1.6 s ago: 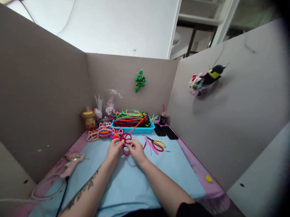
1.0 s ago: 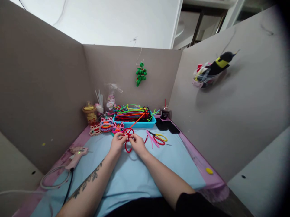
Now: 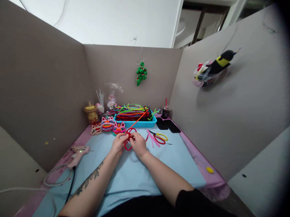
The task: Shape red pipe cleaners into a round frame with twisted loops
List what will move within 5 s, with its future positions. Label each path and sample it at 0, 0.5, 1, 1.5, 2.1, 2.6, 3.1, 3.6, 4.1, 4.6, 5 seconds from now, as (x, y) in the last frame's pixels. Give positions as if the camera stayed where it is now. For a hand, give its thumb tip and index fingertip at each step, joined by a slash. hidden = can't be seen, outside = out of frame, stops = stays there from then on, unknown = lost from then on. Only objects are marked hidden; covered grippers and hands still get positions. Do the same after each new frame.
left hand: (128, 135)/(124, 135) (128, 135)/(124, 134) (129, 135)/(123, 135) (130, 136)/(123, 135) (129, 135)/(124, 133) (131, 137)/(126, 133) (131, 137)/(124, 137) (131, 140)/(127, 138) (133, 141)/(129, 140) (132, 140)/(129, 137) (133, 140)/(130, 137)
right hand: (131, 138)/(129, 137) (129, 139)/(126, 138) (133, 135)/(132, 135) (133, 133)/(133, 134) (136, 131)/(135, 136) (133, 133)/(133, 137) (133, 133)/(134, 137) stops

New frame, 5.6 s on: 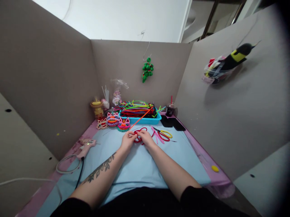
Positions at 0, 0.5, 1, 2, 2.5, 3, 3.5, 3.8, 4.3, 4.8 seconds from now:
red pipe cleaner round frame: (138, 135) (137, 134) (132, 131) (134, 133) (134, 133) (135, 134) (136, 133) (136, 133) (135, 132) (134, 132)
left hand: (138, 135)/(134, 135) (137, 134)/(133, 135) (131, 129)/(127, 131) (133, 131)/(129, 132) (134, 131)/(129, 132) (134, 131)/(130, 132) (135, 132)/(131, 131) (134, 132)/(130, 130) (133, 130)/(128, 130) (132, 130)/(128, 130)
right hand: (138, 132)/(140, 136) (137, 132)/(139, 135) (141, 129)/(142, 126) (143, 130)/(142, 129) (142, 129)/(140, 128) (141, 130)/(140, 130) (141, 131)/(141, 130) (141, 132)/(139, 131) (137, 134)/(136, 132) (134, 135)/(134, 130)

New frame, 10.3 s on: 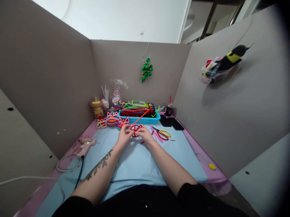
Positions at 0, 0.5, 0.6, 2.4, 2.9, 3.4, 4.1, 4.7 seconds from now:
left hand: (134, 131)/(131, 127) (134, 132)/(130, 127) (134, 131)/(130, 127) (129, 129)/(125, 127) (129, 129)/(125, 128) unknown

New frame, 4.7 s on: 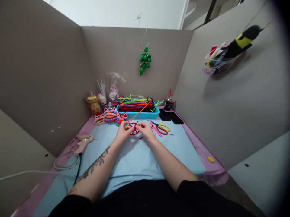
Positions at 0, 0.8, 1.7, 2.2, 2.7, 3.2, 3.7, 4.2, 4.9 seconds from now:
red pipe cleaner round frame: (134, 128) (134, 126) (135, 127) (135, 127) (133, 126) (132, 125) (132, 125) (131, 124) (129, 123)
left hand: (134, 128)/(130, 124) (135, 128)/(131, 124) (134, 127)/(131, 126) (134, 128)/(131, 127) (134, 128)/(130, 126) (133, 126)/(128, 125) (133, 126)/(130, 126) (131, 125)/(127, 125) (130, 124)/(126, 124)
right hand: (136, 126)/(137, 127) (137, 125)/(137, 129) (142, 124)/(139, 124) (138, 126)/(138, 128) (136, 128)/(135, 131) (138, 128)/(136, 121) (137, 128)/(132, 126) (135, 129)/(132, 131) (132, 131)/(132, 132)

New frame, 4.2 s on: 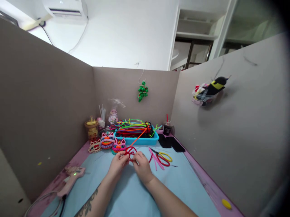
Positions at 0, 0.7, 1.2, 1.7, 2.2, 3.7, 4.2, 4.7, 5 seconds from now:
right hand: (135, 160)/(131, 162) (131, 162)/(131, 163) (134, 164)/(128, 160) (130, 165)/(129, 162) (133, 160)/(131, 157) (135, 161)/(134, 159) (140, 152)/(142, 146) (136, 156)/(136, 157) (135, 156)/(136, 158)

